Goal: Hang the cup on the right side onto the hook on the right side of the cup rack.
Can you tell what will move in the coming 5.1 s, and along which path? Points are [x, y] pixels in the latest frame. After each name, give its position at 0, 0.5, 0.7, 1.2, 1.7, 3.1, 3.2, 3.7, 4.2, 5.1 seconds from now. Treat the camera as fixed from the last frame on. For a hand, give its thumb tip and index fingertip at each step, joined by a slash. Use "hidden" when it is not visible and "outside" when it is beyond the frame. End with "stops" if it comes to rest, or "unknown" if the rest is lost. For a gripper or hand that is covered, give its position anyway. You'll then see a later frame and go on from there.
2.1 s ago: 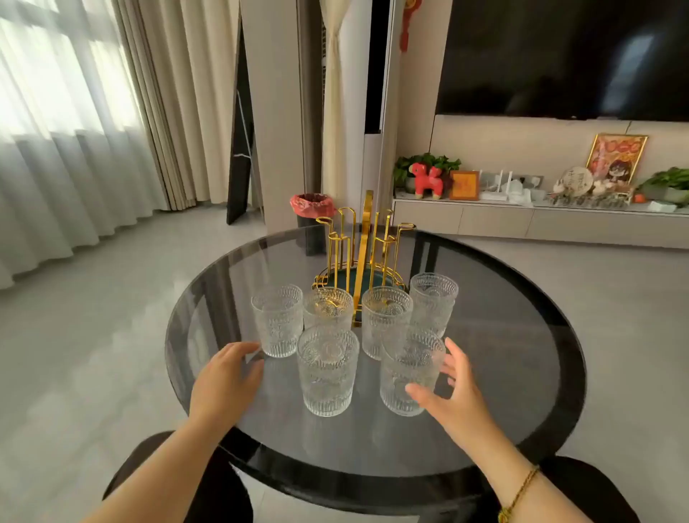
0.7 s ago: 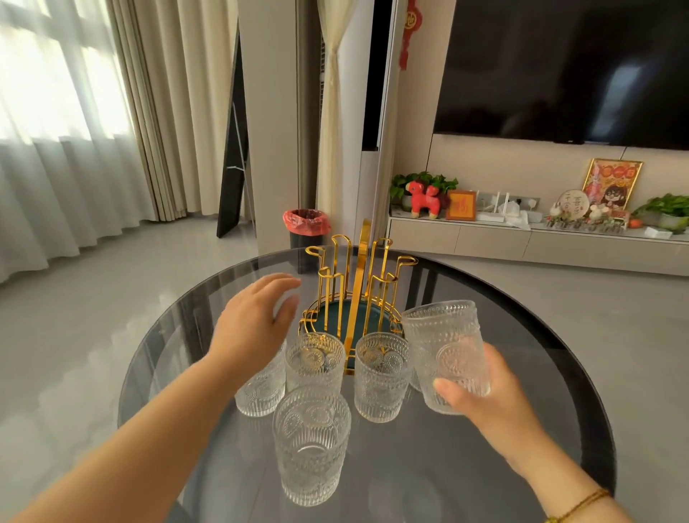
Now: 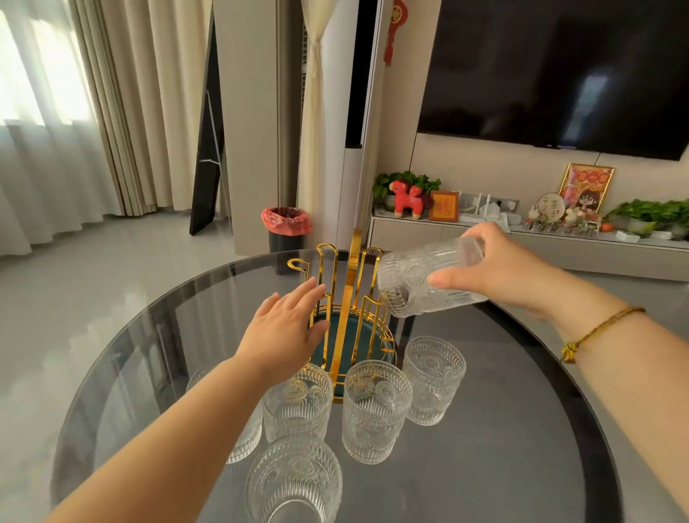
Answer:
clear patterned glass cup: [428, 277] [383, 299] [376, 312] [373, 323] stops
clear patterned glass cup: [375, 411] [375, 411] [375, 411] [375, 411] [375, 411] [385, 414] [399, 420] [474, 306] [439, 252] [401, 296]
left hand: [329, 312]/[328, 274] [327, 307]/[327, 274] [327, 308]/[328, 274] [327, 309]/[328, 274] [328, 311]/[327, 276] [329, 318]/[334, 279] [328, 318]/[333, 279] [346, 300]/[342, 264] [344, 305]/[341, 272] [343, 304]/[342, 274]
right hand: [423, 275]/[449, 233] [366, 296]/[382, 245] [356, 310]/[375, 258] [348, 313]/[366, 270] [350, 313]/[368, 266] [354, 451]/[392, 411] [367, 461]/[402, 420] [476, 310]/[508, 291] [428, 242]/[453, 204] [392, 289]/[383, 255]

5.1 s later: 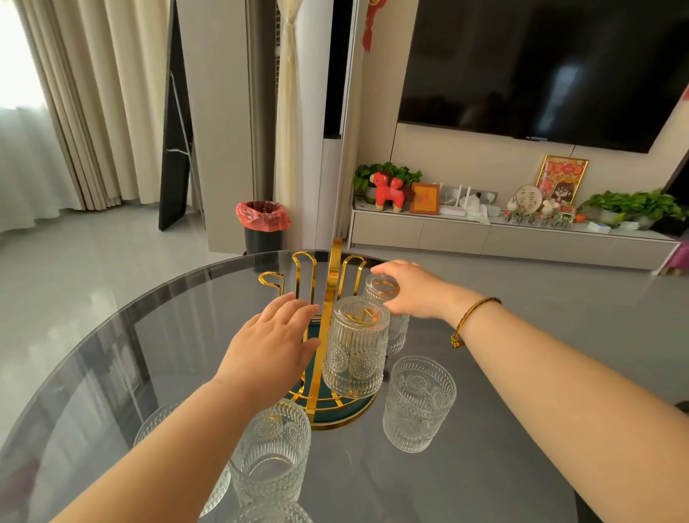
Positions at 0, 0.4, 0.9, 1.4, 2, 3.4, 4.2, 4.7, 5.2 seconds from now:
clear patterned glass cup: [386, 311] [387, 310] [411, 316] stops
clear patterned glass cup: [418, 403] [418, 403] [418, 403] [415, 396] [441, 386] [356, 271] [373, 281] stops
left hand: [322, 329]/[321, 292] [323, 328]/[320, 288] [324, 331]/[318, 291] [326, 334]/[316, 292] [317, 332]/[315, 296] [311, 326]/[311, 286] [331, 323]/[330, 286] [322, 324]/[322, 283] outside
right hand: [377, 305]/[366, 266] [376, 309]/[368, 263] [423, 360]/[453, 316] [385, 428]/[436, 386] [420, 418]/[444, 385] [339, 265]/[357, 230] [337, 218]/[355, 201] [361, 273]/[349, 233] [344, 453]/[350, 404]

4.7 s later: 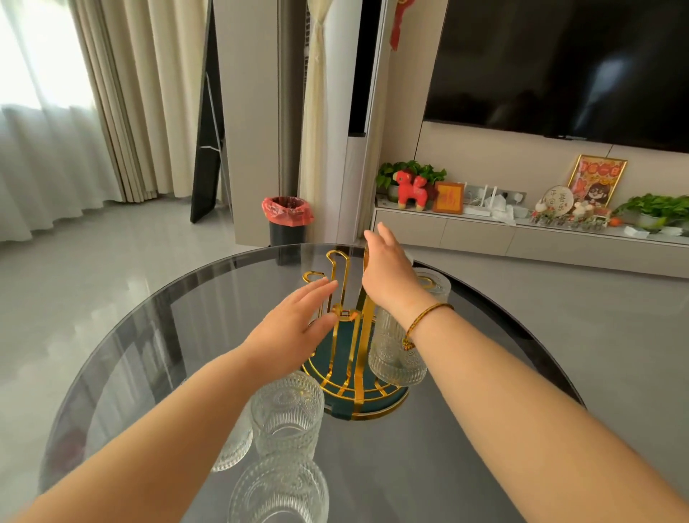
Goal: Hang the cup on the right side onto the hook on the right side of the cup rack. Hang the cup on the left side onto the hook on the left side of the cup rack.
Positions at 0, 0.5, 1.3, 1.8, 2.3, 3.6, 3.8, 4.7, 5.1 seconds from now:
clear patterned glass cup: [280, 497] [280, 497] [287, 514] [260, 399] [255, 266] [333, 279] stops
left hand: [336, 307]/[338, 270] [226, 489]/[224, 457] outside/[269, 503] [254, 516]/[224, 430] [248, 294]/[221, 232] [344, 281]/[342, 235] [344, 289]/[348, 246] [319, 284]/[316, 256] [205, 429]/[170, 369]
right hand: [375, 263]/[365, 226] [350, 417]/[357, 374] outside/[295, 473] [229, 465]/[291, 365] [371, 254]/[368, 222] [374, 288]/[362, 232] [372, 288]/[362, 234] [373, 290]/[362, 237] [368, 292]/[363, 238]

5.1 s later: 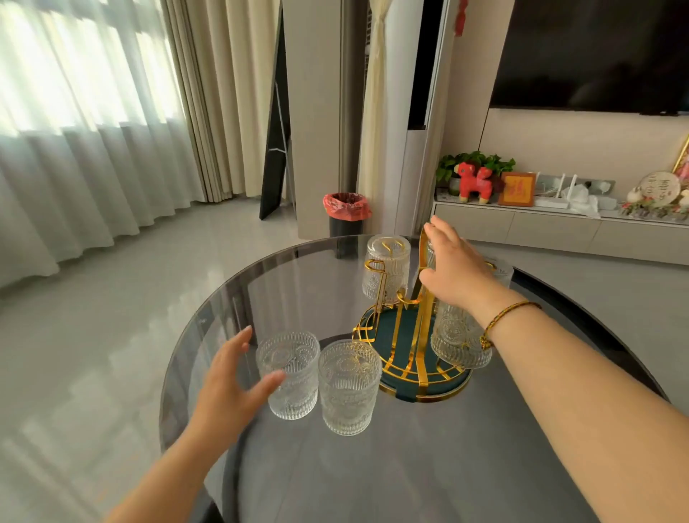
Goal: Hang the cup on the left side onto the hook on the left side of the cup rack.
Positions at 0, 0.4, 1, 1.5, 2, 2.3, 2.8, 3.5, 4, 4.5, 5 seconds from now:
clear patterned glass cup: [290, 374] [289, 374] [264, 351] [326, 280] [351, 253] [377, 248] [372, 259] [373, 292] stops
left hand: [282, 378]/[255, 327] [314, 414]/[265, 344] [292, 377]/[256, 339] [322, 315]/[312, 250] [345, 266]/[360, 216] [377, 256]/[391, 206] [381, 263]/[393, 219] [382, 297]/[396, 252] [380, 293]/[391, 252] [367, 257]/[374, 249] [340, 409]/[320, 361]

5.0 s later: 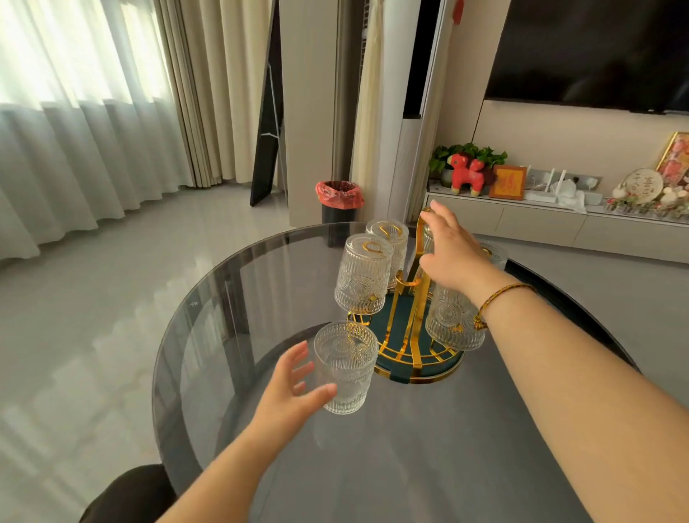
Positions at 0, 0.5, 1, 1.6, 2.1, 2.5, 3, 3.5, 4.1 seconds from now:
clear patterned glass cup: [343, 367] [346, 363] [327, 314] [372, 242] [391, 231] [397, 254] [405, 281] [403, 306] [405, 308]
left hand: [335, 388]/[316, 341] [365, 400]/[322, 344] [348, 355]/[309, 303] [352, 273]/[353, 209] [370, 250]/[386, 192] unknown
right hand: [427, 258]/[417, 210] [425, 254]/[419, 209] [424, 248]/[418, 206] [426, 236]/[422, 200] stops

